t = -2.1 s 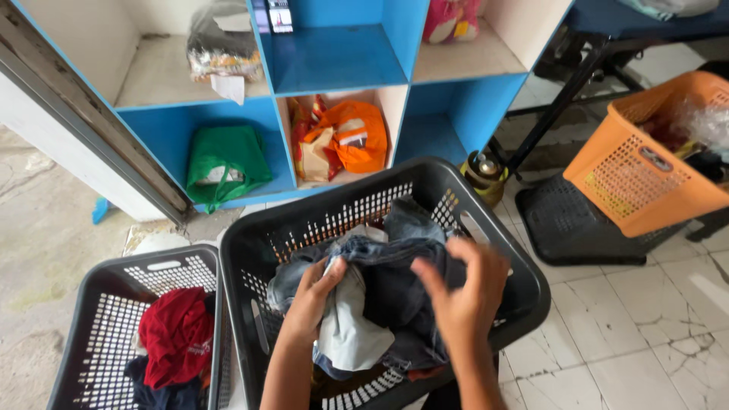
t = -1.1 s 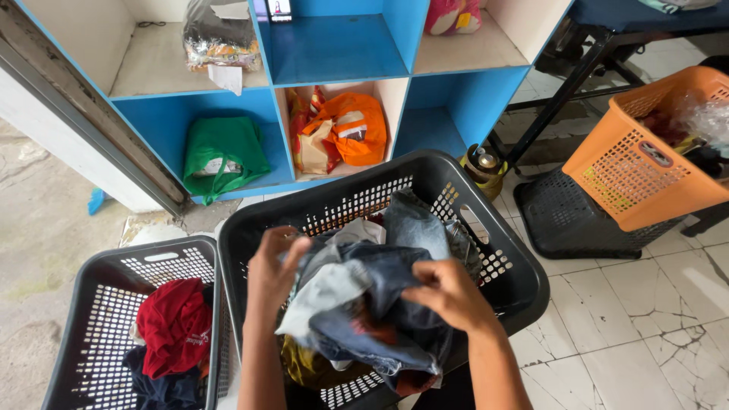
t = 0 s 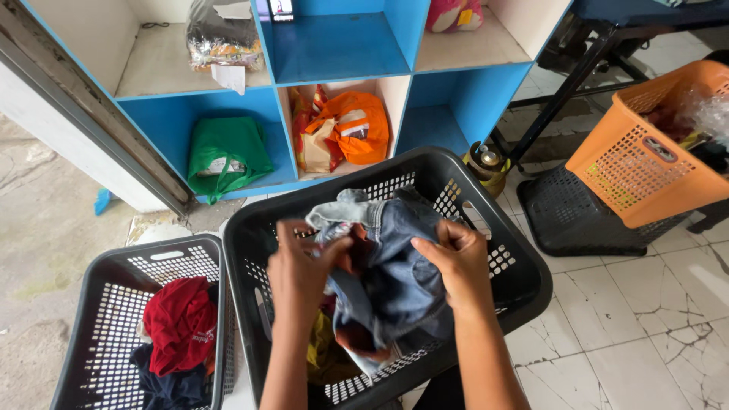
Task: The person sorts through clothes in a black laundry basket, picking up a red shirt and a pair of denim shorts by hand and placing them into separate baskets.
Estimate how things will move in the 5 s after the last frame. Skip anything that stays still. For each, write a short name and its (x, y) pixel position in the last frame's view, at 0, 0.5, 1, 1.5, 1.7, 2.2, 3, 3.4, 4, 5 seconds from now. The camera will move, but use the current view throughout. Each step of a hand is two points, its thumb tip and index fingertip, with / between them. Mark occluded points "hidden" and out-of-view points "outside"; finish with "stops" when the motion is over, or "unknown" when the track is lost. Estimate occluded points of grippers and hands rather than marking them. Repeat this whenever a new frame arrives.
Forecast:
blue jeans with rust-brown trim: (382, 273) (377, 275) (373, 282) (377, 292) (387, 294) (377, 230) (366, 241) (361, 261) (380, 268) (362, 291)
left hand: (351, 246)/(306, 228) (335, 235)/(357, 238) (327, 233)/(357, 236) (317, 227)/(333, 244) (312, 221)/(316, 235) (342, 236)/(350, 256) (314, 245)/(327, 233) (327, 250)/(347, 247) (403, 285)/(381, 276) (345, 287)/(347, 279)
right hand: (416, 241)/(453, 255) (424, 226)/(431, 222) (383, 279)/(395, 259) (399, 273)/(397, 273) (465, 253)/(463, 243) (364, 267)/(367, 252) (416, 245)/(421, 224) (386, 267)/(402, 239) (440, 254)/(433, 250) (389, 253)/(383, 258)

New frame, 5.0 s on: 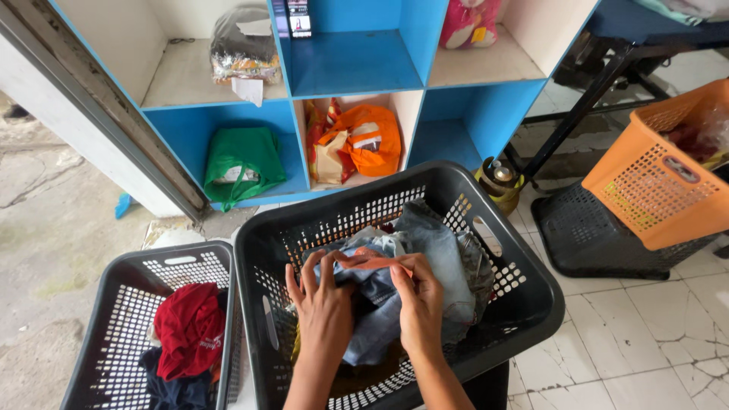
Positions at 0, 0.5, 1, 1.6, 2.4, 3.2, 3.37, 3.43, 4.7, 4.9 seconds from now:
blue jeans with rust-brown trim: (367, 302) (365, 312) (370, 275) (364, 291) (363, 301) (363, 316) (364, 310) (363, 309) (347, 315) (348, 310)
left hand: (351, 297)/(353, 289) (361, 299)/(355, 280) (249, 273)/(253, 254) (361, 288)/(354, 296) (349, 267)/(346, 245) (346, 272)/(358, 264) (346, 262)/(356, 252) (347, 260)/(357, 250) (393, 275)/(377, 278) (381, 267)/(382, 267)
right hand: (394, 264)/(389, 270) (388, 275)/(383, 258) (470, 228)/(479, 220) (379, 292)/(377, 274) (390, 275)/(389, 240) (370, 283)/(376, 273) (367, 283)/(379, 259) (370, 283)/(382, 258) (410, 278)/(403, 270) (427, 269)/(418, 268)

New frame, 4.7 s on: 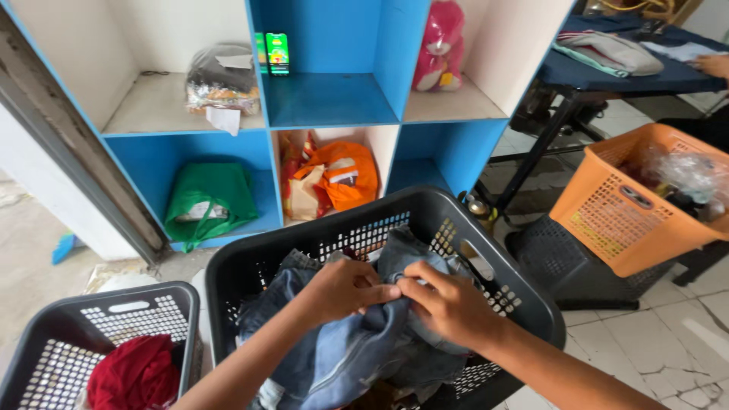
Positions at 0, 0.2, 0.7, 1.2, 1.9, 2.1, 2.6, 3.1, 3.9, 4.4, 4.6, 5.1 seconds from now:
blue jeans with rust-brown trim: (339, 342) (340, 335) (334, 320) (345, 320) (350, 331) (345, 336) (346, 322) (361, 314) (336, 304) (348, 313) (339, 313) (336, 312)
left hand: (390, 293)/(371, 299) (375, 285)/(376, 287) (375, 282)/(379, 285) (417, 352)/(394, 262) (400, 286)/(381, 266) (398, 293)/(383, 289) (392, 269)/(403, 268) (404, 332)/(407, 268) (394, 290)/(382, 292) (345, 275)/(365, 273) (333, 275)/(361, 266) (343, 265)/(356, 267)
right hand: (410, 294)/(403, 283) (428, 282)/(420, 280) (427, 308)/(410, 294) (426, 296)/(428, 292) (439, 271)/(435, 263) (432, 288)/(414, 275) (434, 301)/(434, 290) (447, 269)/(441, 265) (415, 295)/(415, 285) (410, 292)/(424, 294) (394, 316)/(411, 324) (395, 313)/(401, 313)

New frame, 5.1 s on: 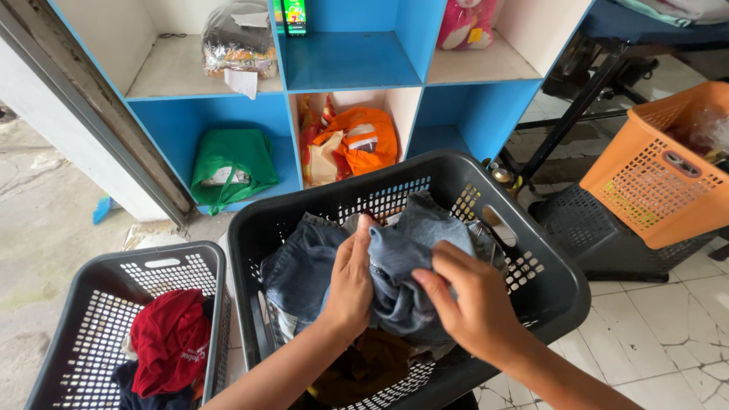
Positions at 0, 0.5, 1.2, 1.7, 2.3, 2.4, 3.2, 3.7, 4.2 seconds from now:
blue jeans with rust-brown trim: (353, 273) (363, 274) (387, 260) (381, 286) (370, 286) (373, 285) (380, 287) (382, 294) (418, 198)
left hand: (360, 225)/(374, 230) (375, 231)/(403, 242) (401, 258)/(389, 228) (450, 250)/(424, 232) (398, 210)/(423, 225) (403, 216)/(425, 217) (295, 347)/(307, 282) (362, 279)/(349, 226) (380, 265)/(360, 251)
right hand: (414, 275)/(420, 275) (436, 224)/(417, 226) (545, 198)/(526, 187) (501, 236)/(480, 229) (454, 284)/(460, 257) (455, 273)/(465, 259) (469, 261)/(476, 226) (407, 251)/(404, 238) (522, 87)/(505, 80)

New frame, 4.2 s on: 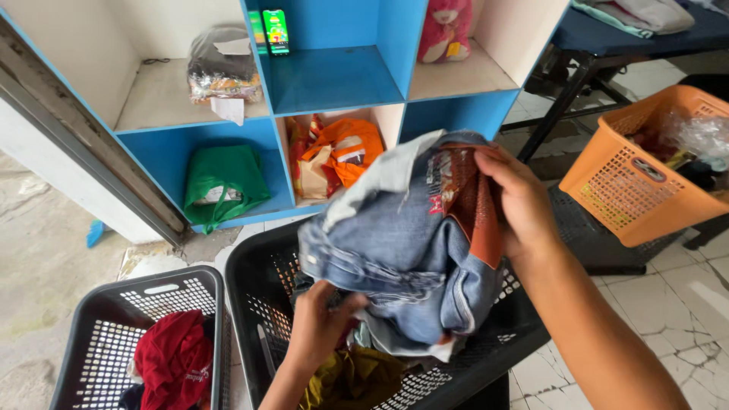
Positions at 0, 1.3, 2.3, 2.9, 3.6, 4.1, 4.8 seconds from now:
blue jeans with rust-brown trim: (399, 245) (422, 305) (413, 311) (412, 303) (413, 304) (406, 310) (403, 313)
left hand: (368, 302)/(350, 288) (377, 292)/(350, 281) (350, 259)/(354, 265) (388, 285)/(348, 262) (371, 303)/(376, 275) (354, 281)/(346, 277) (355, 284)/(348, 276)
right hand: (481, 154)/(467, 144) (454, 268)/(461, 268) (426, 309)/(437, 252) (405, 281)/(404, 289) (408, 290)/(412, 305) (408, 285)/(416, 285) (394, 300)/(392, 294)

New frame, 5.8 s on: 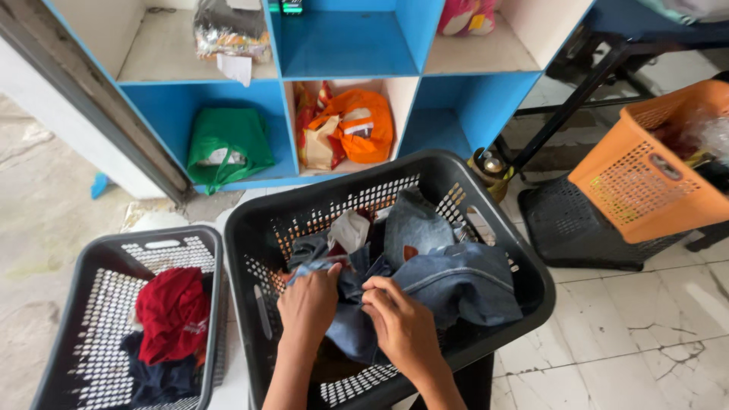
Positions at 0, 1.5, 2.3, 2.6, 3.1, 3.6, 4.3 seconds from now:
blue jeans with rust-brown trim: (399, 294) (394, 286) (405, 278) (405, 274) (402, 273) (398, 279) (393, 287)
left hand: (339, 269)/(324, 288) (270, 272)/(302, 256) (329, 274)/(343, 258) (377, 315)/(356, 267) (338, 278)/(326, 245) (383, 300)/(349, 269) (318, 263)/(345, 255)
right hand: (364, 308)/(368, 301) (424, 244)/(423, 235) (358, 301)/(358, 278) (387, 283)/(392, 275) (477, 249)/(495, 247) (379, 269)/(395, 272) (382, 287)/(382, 274)

